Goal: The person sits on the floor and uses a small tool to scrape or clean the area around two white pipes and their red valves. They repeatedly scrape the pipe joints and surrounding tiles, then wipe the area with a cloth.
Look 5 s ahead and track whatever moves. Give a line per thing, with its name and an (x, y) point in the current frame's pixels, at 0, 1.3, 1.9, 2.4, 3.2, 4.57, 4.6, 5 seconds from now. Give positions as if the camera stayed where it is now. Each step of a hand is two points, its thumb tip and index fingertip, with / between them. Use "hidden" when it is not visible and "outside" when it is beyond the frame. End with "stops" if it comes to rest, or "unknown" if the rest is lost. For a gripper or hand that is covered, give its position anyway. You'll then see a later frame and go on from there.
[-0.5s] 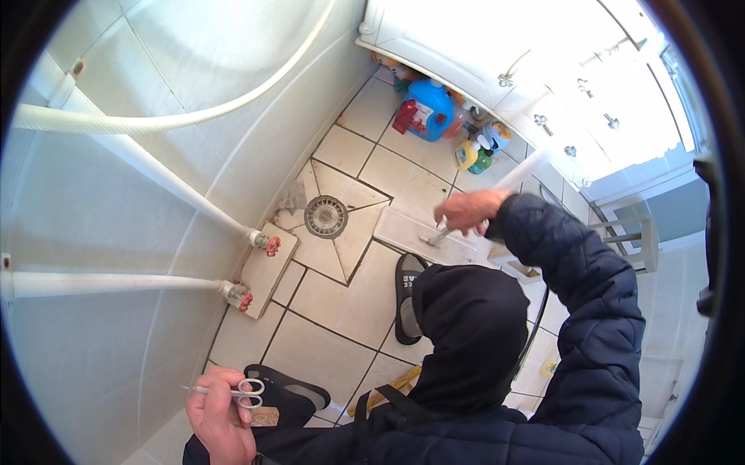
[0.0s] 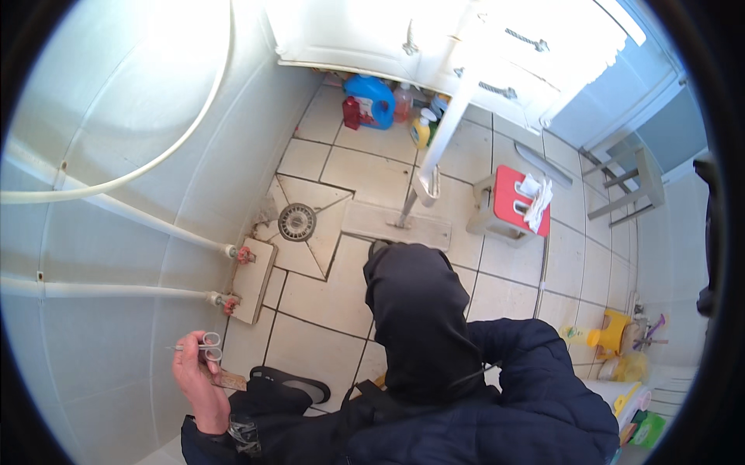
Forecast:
small metal scissors: (201, 346) (221, 283) (213, 341) (216, 346) (194, 324) (187, 340) (185, 340) (199, 312)
wooden-handled scraper: (231, 380) (228, 321) (242, 383) (250, 384) (267, 362) (226, 370) (222, 369) (213, 337)
left hand: (186, 337)/(199, 338) (216, 270)/(226, 277) (192, 327)/(208, 326) (188, 336)/(208, 329) (199, 314)/(221, 304) (169, 337)/(188, 330) (166, 337)/(184, 330) (184, 308)/(200, 308)
right hand: (428, 323)/(426, 321) (398, 338)/(399, 338) (403, 230)/(397, 227) (261, 344)/(259, 322) (246, 339)/(229, 321) (300, 168)/(303, 175) (299, 168)/(301, 175) (301, 184)/(301, 187)

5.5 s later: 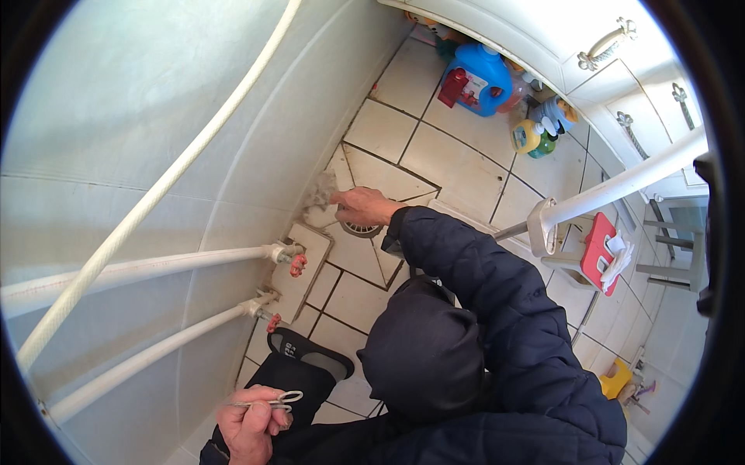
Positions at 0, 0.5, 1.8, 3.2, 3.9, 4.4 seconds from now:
small metal scissors: (271, 402) (259, 399) (253, 396) (225, 376) (254, 362) (333, 211)
crumpled grey cloth: (319, 192) (322, 187) (316, 196) (337, 143) stops
left hand: (254, 400)/(270, 395) (240, 397)/(255, 393) (235, 391)/(250, 390) (241, 365)/(247, 355) (246, 373)/(243, 353) (230, 377)/(233, 361)
right hand: (340, 214)/(335, 203) (324, 204)/(324, 195) (325, 198)/(325, 191) (278, 363)/(253, 353) (265, 350)/(279, 350) (337, 204)/(337, 204)

